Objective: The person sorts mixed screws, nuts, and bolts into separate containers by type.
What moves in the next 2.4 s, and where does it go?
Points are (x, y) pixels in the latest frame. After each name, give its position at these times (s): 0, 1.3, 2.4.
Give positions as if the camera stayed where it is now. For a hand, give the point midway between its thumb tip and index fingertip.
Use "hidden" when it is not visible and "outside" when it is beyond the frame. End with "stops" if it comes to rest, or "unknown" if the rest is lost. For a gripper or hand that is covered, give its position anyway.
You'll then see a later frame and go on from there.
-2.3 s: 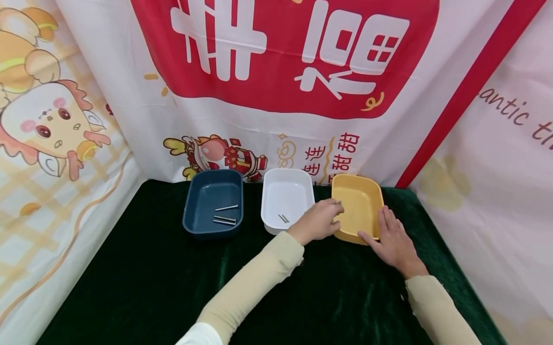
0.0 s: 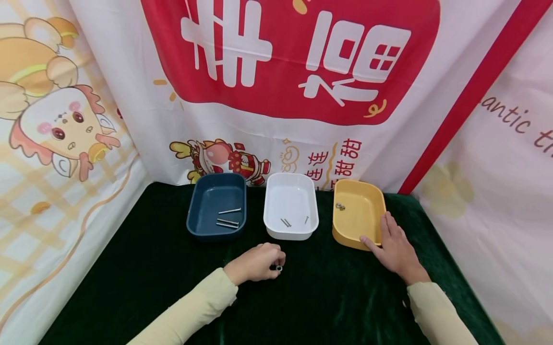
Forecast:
small silver hex nut: (279, 268) (308, 251) (340, 228)
left hand: (277, 270) (306, 253) (337, 230)

